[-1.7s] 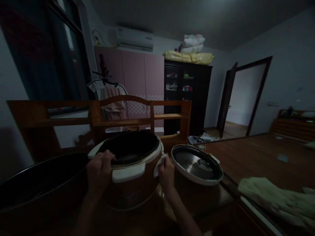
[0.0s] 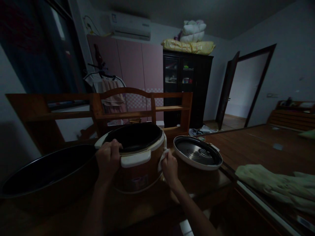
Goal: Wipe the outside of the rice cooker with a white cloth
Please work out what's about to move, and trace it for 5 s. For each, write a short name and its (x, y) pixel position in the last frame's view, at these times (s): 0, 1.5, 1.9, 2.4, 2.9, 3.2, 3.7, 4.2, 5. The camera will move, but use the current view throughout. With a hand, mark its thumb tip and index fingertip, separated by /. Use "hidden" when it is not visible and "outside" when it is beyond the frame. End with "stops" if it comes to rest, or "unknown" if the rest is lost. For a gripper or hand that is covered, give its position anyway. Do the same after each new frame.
white cloth: (162, 160) (163, 160) (161, 154) (154, 170) (158, 174) (150, 164) (156, 173) (163, 155) (160, 174)
right hand: (167, 153)/(163, 154) (168, 154)/(163, 154) (167, 147)/(163, 149) (161, 162)/(157, 163) (164, 167)/(160, 167) (155, 156)/(153, 159) (163, 165)/(159, 163) (166, 148)/(163, 150) (164, 163)/(161, 164)

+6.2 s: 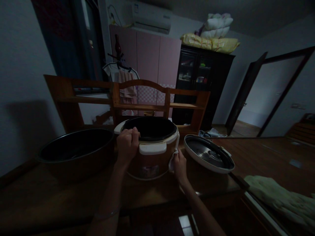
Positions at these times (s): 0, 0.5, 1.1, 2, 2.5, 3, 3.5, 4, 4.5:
white cloth: (172, 163) (175, 149) (177, 145) (173, 165) (176, 150) (175, 147) (174, 151) (177, 146) (174, 153)
right hand: (177, 152)/(172, 153) (179, 145)/(175, 146) (180, 143)/(177, 142) (178, 157)/(175, 159) (180, 144)/(176, 146) (180, 144)/(176, 143) (180, 144)/(176, 144) (180, 144)/(176, 142) (179, 146)/(174, 143)

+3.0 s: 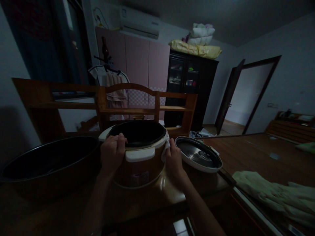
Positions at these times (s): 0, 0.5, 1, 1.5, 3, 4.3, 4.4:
white cloth: (165, 151) (164, 155) (167, 150) (164, 157) (160, 163) stops
right hand: (170, 148)/(165, 146) (169, 148)/(166, 147) (170, 147)/(166, 146) (169, 149)/(164, 147) (165, 158)/(167, 145) stops

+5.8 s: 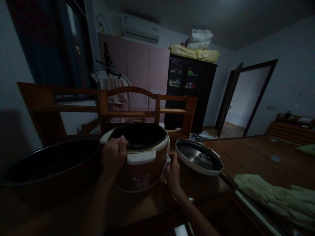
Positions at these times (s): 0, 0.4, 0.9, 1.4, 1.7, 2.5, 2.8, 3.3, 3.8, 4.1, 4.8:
white cloth: (165, 169) (165, 160) (165, 155) (166, 158) (166, 153) (165, 157) (165, 157) (163, 160) (162, 160) (163, 158) (161, 163)
right hand: (169, 161)/(168, 157) (168, 157)/(167, 150) (170, 155)/(168, 145) (170, 157)/(168, 148) (170, 153)/(169, 145) (170, 147)/(168, 147) (170, 147)/(169, 147) (168, 149)/(167, 149) (168, 150)/(167, 150) (169, 148)/(168, 147) (166, 153)/(166, 152)

